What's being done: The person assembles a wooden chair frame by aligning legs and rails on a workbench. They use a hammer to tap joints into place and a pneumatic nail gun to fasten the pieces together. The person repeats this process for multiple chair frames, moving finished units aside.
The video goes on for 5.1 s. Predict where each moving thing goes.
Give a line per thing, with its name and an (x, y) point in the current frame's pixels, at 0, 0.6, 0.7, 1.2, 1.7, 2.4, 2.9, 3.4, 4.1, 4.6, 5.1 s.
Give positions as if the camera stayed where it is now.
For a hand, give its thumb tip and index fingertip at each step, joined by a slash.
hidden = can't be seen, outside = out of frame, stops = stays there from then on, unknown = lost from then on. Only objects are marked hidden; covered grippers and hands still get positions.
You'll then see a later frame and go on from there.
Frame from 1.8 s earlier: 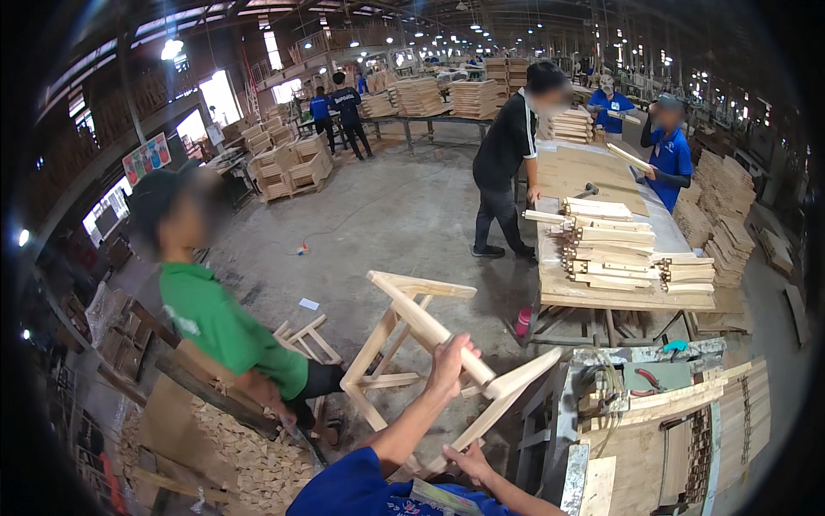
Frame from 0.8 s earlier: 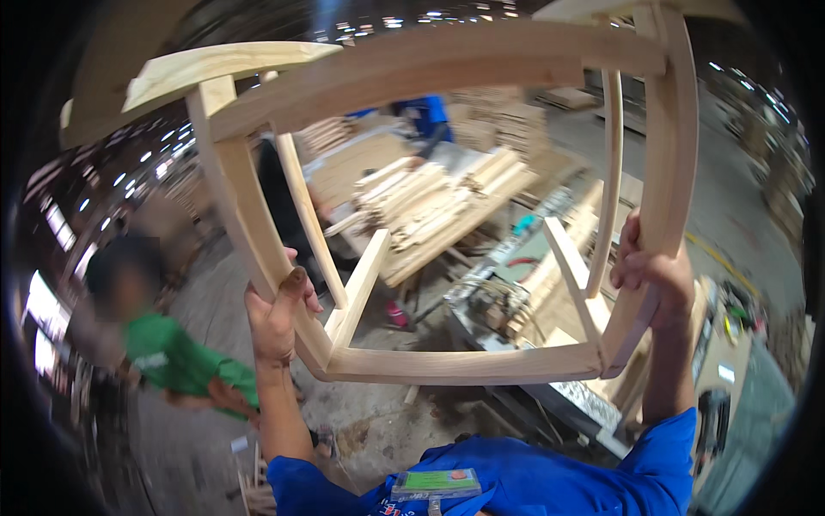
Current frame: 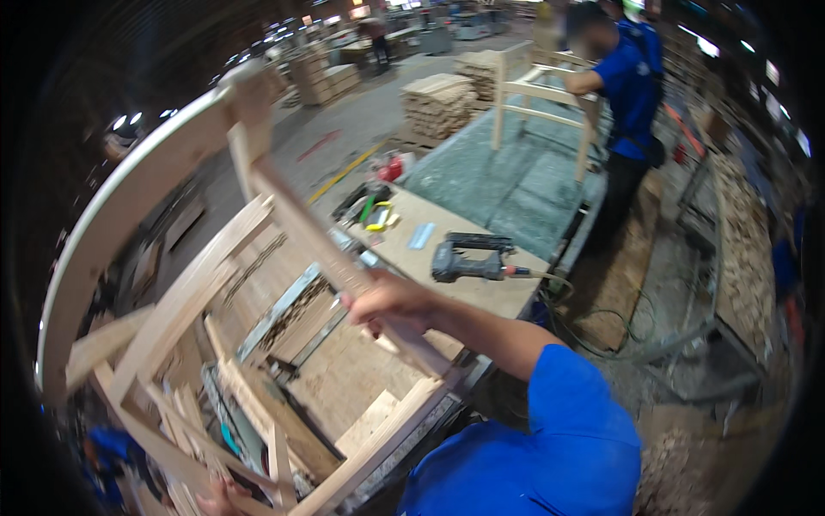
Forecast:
wooden chair frame: (239, 322) (283, 338) (301, 333) (316, 355) (311, 361) (320, 381) (322, 370) (304, 370) (324, 372) (336, 377) (328, 374)
left hand: (230, 456)/(219, 452) (276, 418)/(270, 418) (283, 416)/(277, 416) (289, 425)/(288, 431) (303, 496)/(309, 502) outside (288, 490)/(272, 492) (298, 474)/(287, 470) (301, 418)/(290, 407) (317, 424)/(308, 413) (300, 444)/(293, 433)
right hand: (351, 318)/(352, 304) (337, 317)/(337, 309) (346, 317)/(348, 308) (362, 327)/(368, 318) (376, 368)/(375, 357) (374, 352)/(359, 344) (383, 353)/(362, 339) (367, 416)/(346, 404) (367, 416)/(346, 402) (365, 355)/(348, 343) (352, 415)/(379, 417)

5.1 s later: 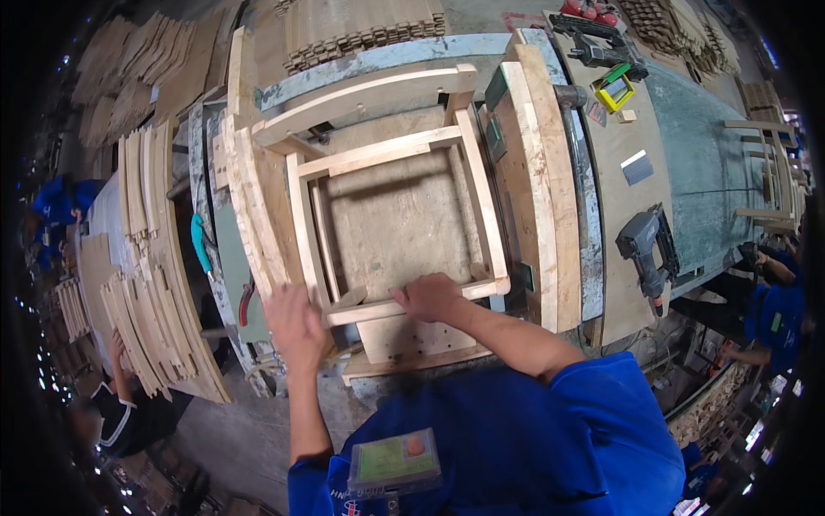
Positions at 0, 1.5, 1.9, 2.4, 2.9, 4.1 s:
wooden chair frame: (387, 206) (391, 203) (391, 204) (394, 200) (395, 200) (404, 192)
dark metal hammer: (577, 132) (577, 132) (577, 132) (551, 129) (584, 144) (321, 175)
left hand: (307, 312)/(302, 292) (273, 383)/(258, 372) (306, 316)/(302, 303) (376, 292)/(376, 285) (383, 283)/(379, 288) (385, 278)/(386, 284)
right hand: (394, 294)/(420, 305) (402, 295)/(421, 302) (401, 298)/(416, 299) (544, 153)/(556, 157) (588, 122)/(576, 139) (306, 68)/(313, 102)

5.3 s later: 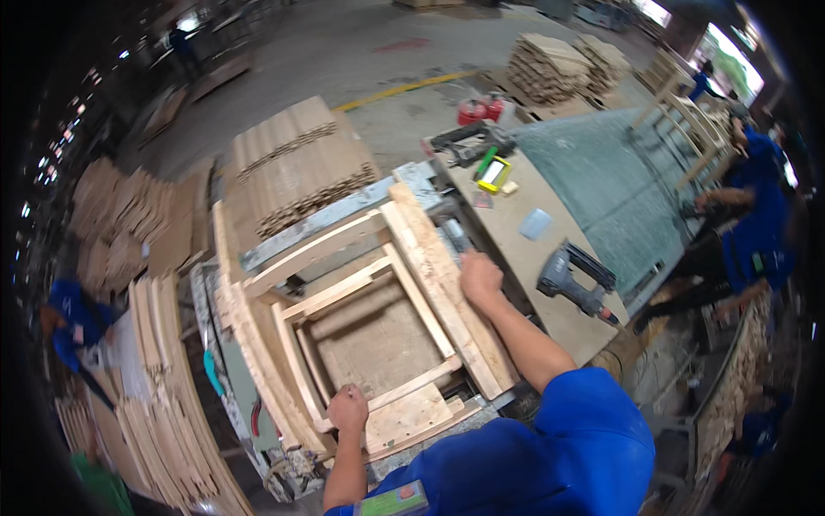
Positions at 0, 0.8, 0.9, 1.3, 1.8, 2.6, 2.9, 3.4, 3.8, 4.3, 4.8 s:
gray pneumatic nail gun with hose: (575, 280) (570, 281) (546, 281) (438, 337) (442, 340) (406, 270) (406, 263) (404, 261) (407, 260) (401, 259) (320, 303)
left hand: (352, 386)/(351, 389) (369, 395)/(367, 391) (387, 395)/(385, 389) (446, 350)/(462, 352) (450, 349)/(469, 349) (411, 292)/(417, 290) (406, 277)/(414, 276) (408, 282)/(413, 274) (387, 275)/(377, 258) (383, 272)/(375, 257) (294, 328)/(315, 313)
right hand: (458, 255)/(465, 257) (551, 283)/(561, 265) (535, 275)/(542, 279) (406, 323)/(422, 335) (407, 335)/(424, 345) (382, 260)/(390, 271) (383, 255)/(391, 259) (383, 259)/(390, 261) (390, 264)/(397, 254) (386, 265)/(394, 254) (337, 320)/(322, 298)

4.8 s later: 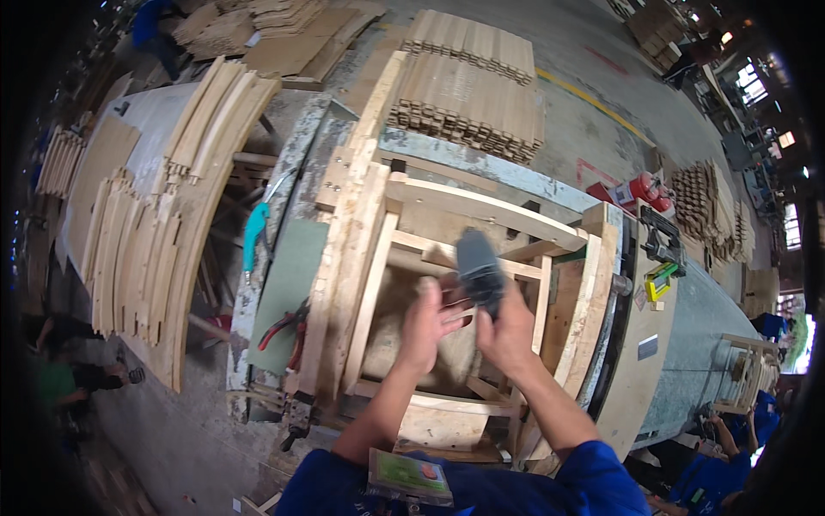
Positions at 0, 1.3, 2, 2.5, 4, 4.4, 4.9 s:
wooden chair frame: (458, 303) (458, 303) (458, 303) (458, 303) (458, 303) (448, 295) (444, 285)
gray pneumatic nail gun with hose: (480, 277) (428, 251) (426, 355) (406, 367) (625, 389) (628, 405) (627, 413)
left hand: (431, 282)/(452, 272) (410, 274)/(422, 276) (402, 376)/(417, 380) (385, 385)/(396, 392) (319, 389)/(308, 371) (400, 349)/(398, 328) (371, 314)/(385, 284)
right hand: (481, 309)/(488, 276) (415, 253)/(420, 246) (441, 317)/(422, 327) (411, 332)/(397, 346) (620, 395)/(638, 382) (614, 399)/(634, 392) (509, 350)/(522, 343)

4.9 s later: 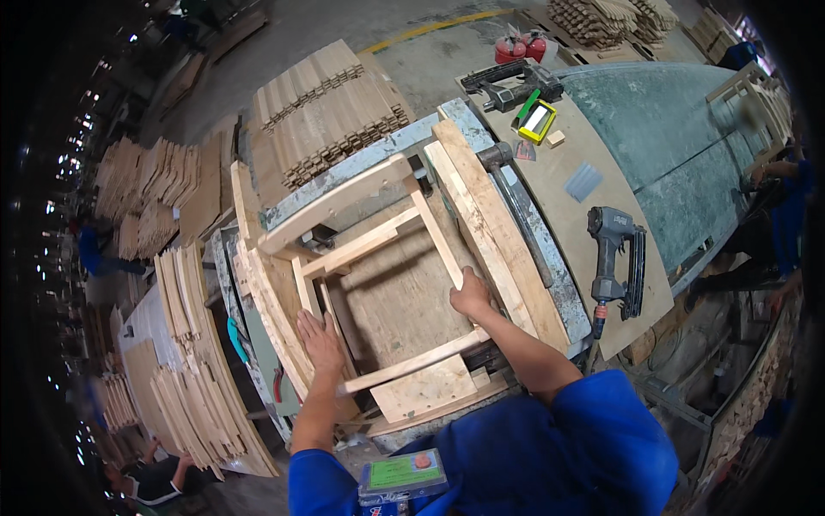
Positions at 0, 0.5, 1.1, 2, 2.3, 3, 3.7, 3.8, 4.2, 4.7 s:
wooden chair frame: (380, 277) (338, 234) (527, 444) (742, 126) (721, 123) (705, 122) stops
left hand: (330, 333)/(325, 308) (212, 356)/(182, 308) outside/(132, 514) (740, 180)/(730, 163) (725, 129)/(721, 134) (646, 258)/(632, 245) (500, 480)/(485, 477) (491, 482)/(482, 477) (456, 460)/(449, 450) (450, 406)/(448, 399)
right hand: (452, 289)/(465, 275) (482, 275)/(479, 246) unknown

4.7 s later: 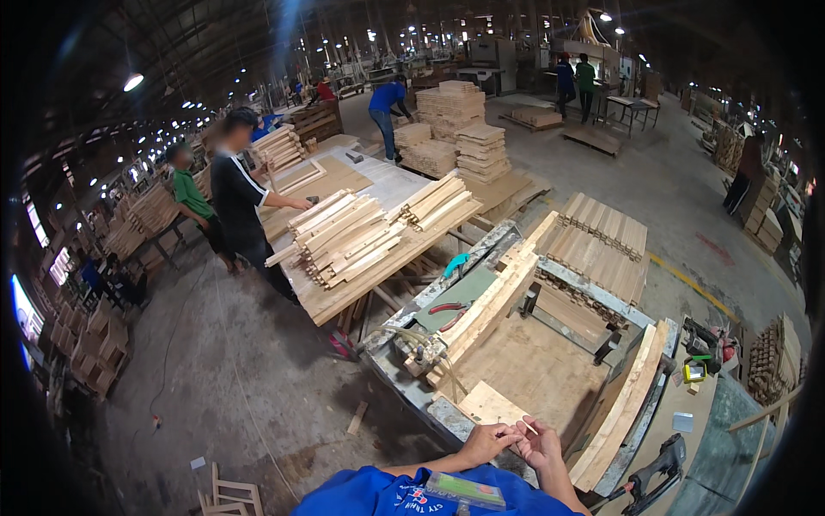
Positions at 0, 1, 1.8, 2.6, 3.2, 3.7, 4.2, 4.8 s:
left hand: (517, 437)/(515, 435) (512, 436)/(513, 442) (516, 449)/(513, 458) (509, 443)/(507, 452) (490, 404)/(485, 406) (484, 420)/(483, 417) stops
right hand: (535, 420)/(524, 418) (515, 435)/(515, 424) (526, 432)/(525, 420) (526, 431)/(528, 418) (499, 449)/(516, 424) (489, 453)/(503, 430) unknown

